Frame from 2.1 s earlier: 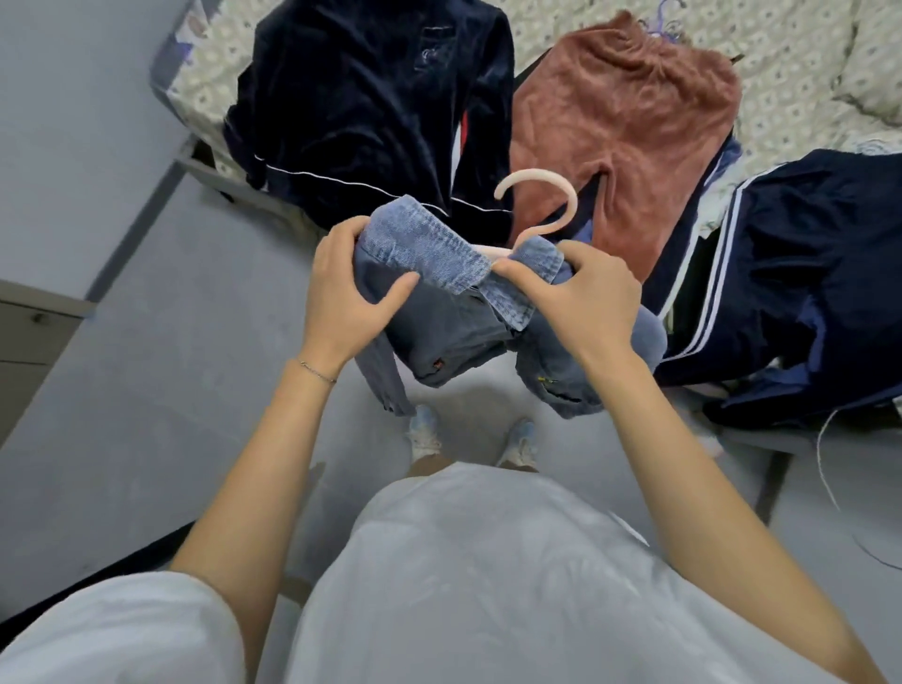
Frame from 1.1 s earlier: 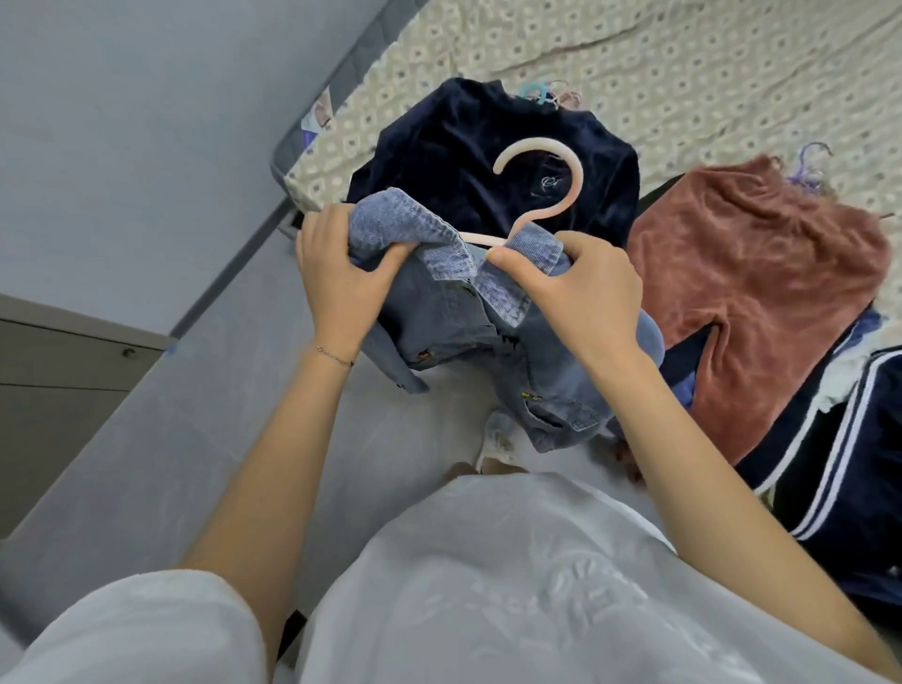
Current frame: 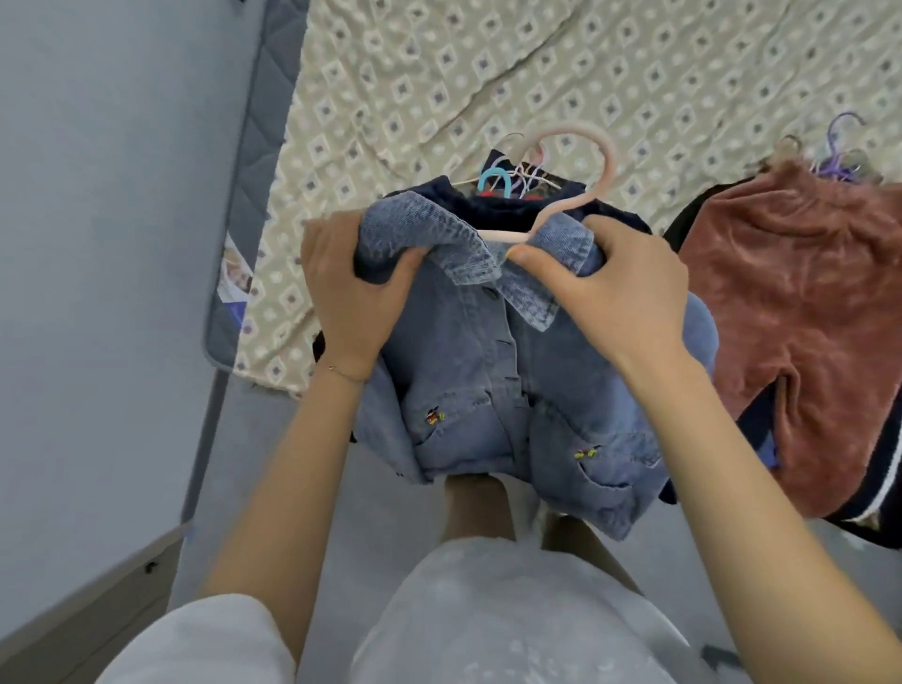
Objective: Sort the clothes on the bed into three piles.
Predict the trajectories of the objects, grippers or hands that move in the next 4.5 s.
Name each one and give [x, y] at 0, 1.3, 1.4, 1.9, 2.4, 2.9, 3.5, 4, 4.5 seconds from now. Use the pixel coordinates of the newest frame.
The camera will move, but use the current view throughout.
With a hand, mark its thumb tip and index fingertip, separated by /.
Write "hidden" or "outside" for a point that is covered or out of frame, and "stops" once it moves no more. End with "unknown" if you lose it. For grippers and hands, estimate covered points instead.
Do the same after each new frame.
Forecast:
blue denim jacket on hanger: [507, 360] [525, 348] stops
rust fleece pants on purple hanger: [801, 317] [801, 317] [801, 317] [801, 317] [801, 317] [801, 317] [801, 317] [800, 304] [833, 310]
left hand: [412, 235]/[377, 236] [521, 291]/[512, 251] [544, 312]/[533, 271] [726, 423]/[702, 378] [790, 417]/[767, 373] [808, 338]/[783, 299] [776, 239]/[766, 205] [759, 199]/[731, 190] [804, 213]/[781, 229]
right hand: [517, 241]/[571, 271] [578, 297]/[609, 259] [599, 321]/[631, 281] [798, 439]/[836, 392] [870, 433]/outside [867, 347]/outside [862, 255]/[899, 225] [870, 223]/[893, 198] outside

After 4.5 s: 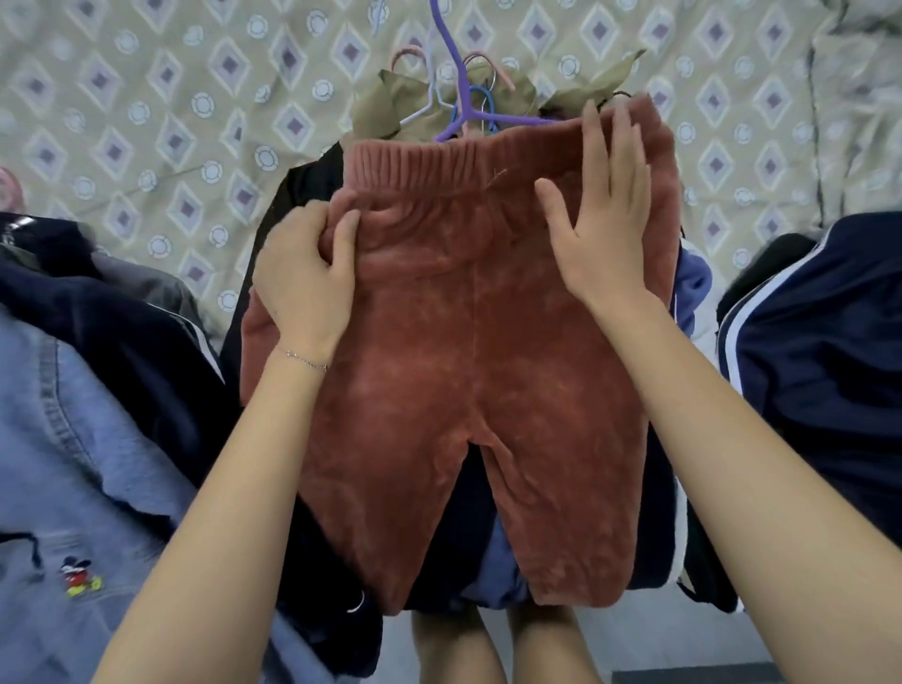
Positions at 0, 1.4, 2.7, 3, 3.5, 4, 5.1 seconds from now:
rust fleece pants on purple hanger: [472, 353] outside outside outside outside outside [845, 389]
left hand: [343, 209]/[336, 242] outside unknown
right hand: [548, 176]/[594, 112] outside unknown

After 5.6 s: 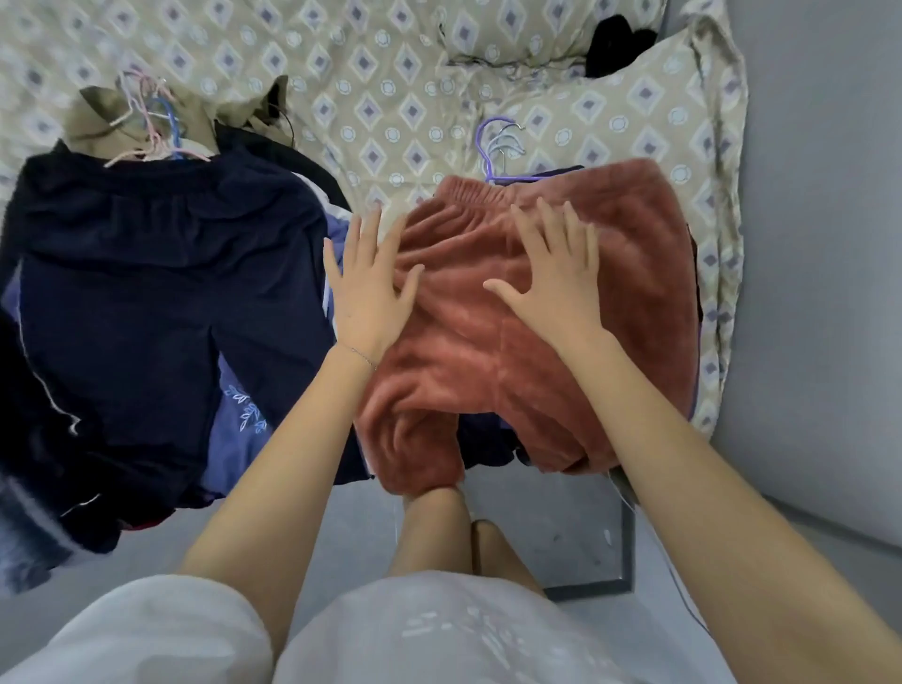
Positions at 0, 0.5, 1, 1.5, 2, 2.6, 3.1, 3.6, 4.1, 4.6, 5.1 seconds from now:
navy pants on pink hanger: [176, 303] [176, 303] [176, 303] [176, 303] [176, 303] [209, 303] [205, 333] [172, 407] [248, 528] [245, 652] [327, 669]
left hand: [415, 265]/[397, 219] [377, 421]/[344, 374] [262, 438]/[216, 395] [94, 332]/[47, 287] [91, 240]/[58, 206] [81, 199]/[67, 189] [66, 291]/[61, 294] outside [28, 572]/[31, 539] outside outside
right hand: [487, 281]/[520, 207] [447, 427]/[468, 356] [327, 449]/[336, 374] [136, 335]/[156, 272] [181, 244]/[193, 189] [184, 196]/[211, 159] [158, 233]/[190, 231] [156, 367]/[189, 387] [231, 542]/[285, 578] outside outside

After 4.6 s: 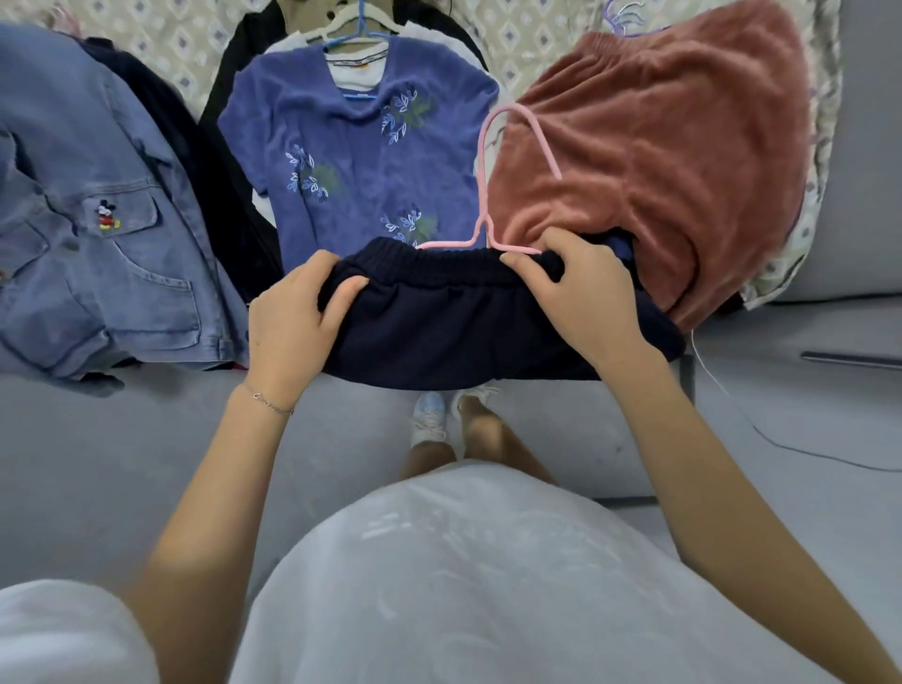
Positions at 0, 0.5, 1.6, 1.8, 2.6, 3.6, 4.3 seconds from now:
navy pants on pink hanger: [465, 322] [531, 336] [726, 189] [696, 141] [630, 186] [620, 184] [620, 184]
left hand: [356, 269]/[335, 281] [466, 304]/[445, 297] [752, 59]/[720, 61] outside/[676, 2] [607, 26]/[589, 30] [471, 154]/[444, 109] [325, 113]/[301, 75]
right hand: [507, 250]/[552, 277] [630, 292]/[667, 317] outside outside [676, 60]/[706, 3] [542, 165]/[568, 101] [383, 113]/[407, 65]

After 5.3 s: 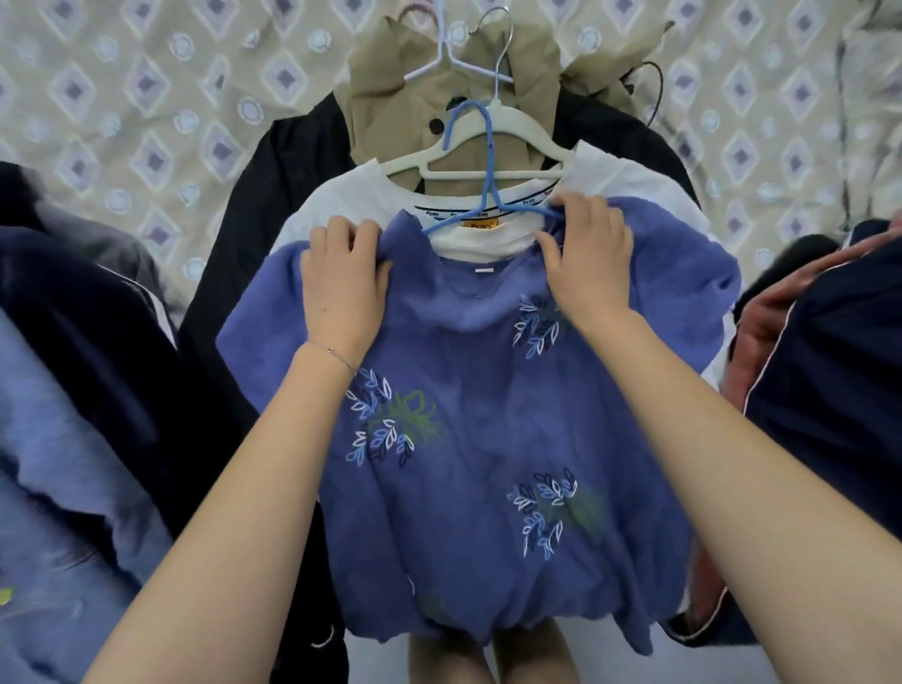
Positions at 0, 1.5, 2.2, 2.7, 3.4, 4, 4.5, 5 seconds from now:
blue floral top on blue hanger: [479, 409] outside outside outside outside outside outside outside

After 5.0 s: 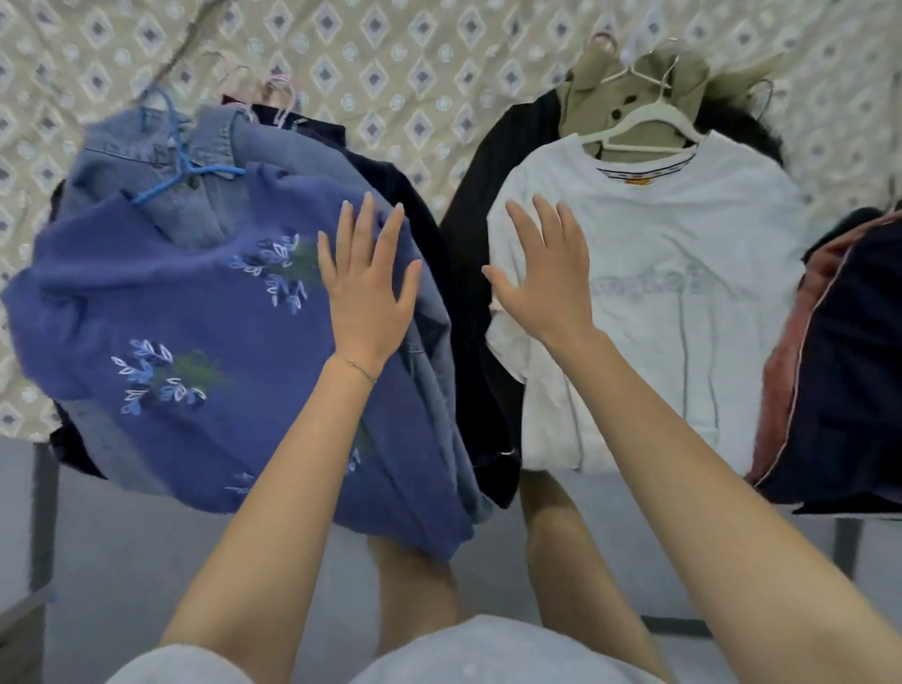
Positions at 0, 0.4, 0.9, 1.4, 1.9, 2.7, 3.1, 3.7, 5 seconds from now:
white T-shirt on white hanger: [648, 303] [648, 303] [648, 303] [623, 288] [650, 325] [691, 576] outside outside outside
left hand: [413, 257]/[397, 209] [551, 252]/[536, 208] [564, 189]/[556, 154] [562, 154]/[546, 136] [591, 237]/[577, 253] [611, 576]/[594, 593] outside outside outside
right hand: [489, 264]/[514, 205] [627, 252]/[659, 201] [637, 197]/[674, 159] [654, 170]/[689, 139] [687, 205]/[705, 195] [804, 540]/[889, 603] outside outside outside

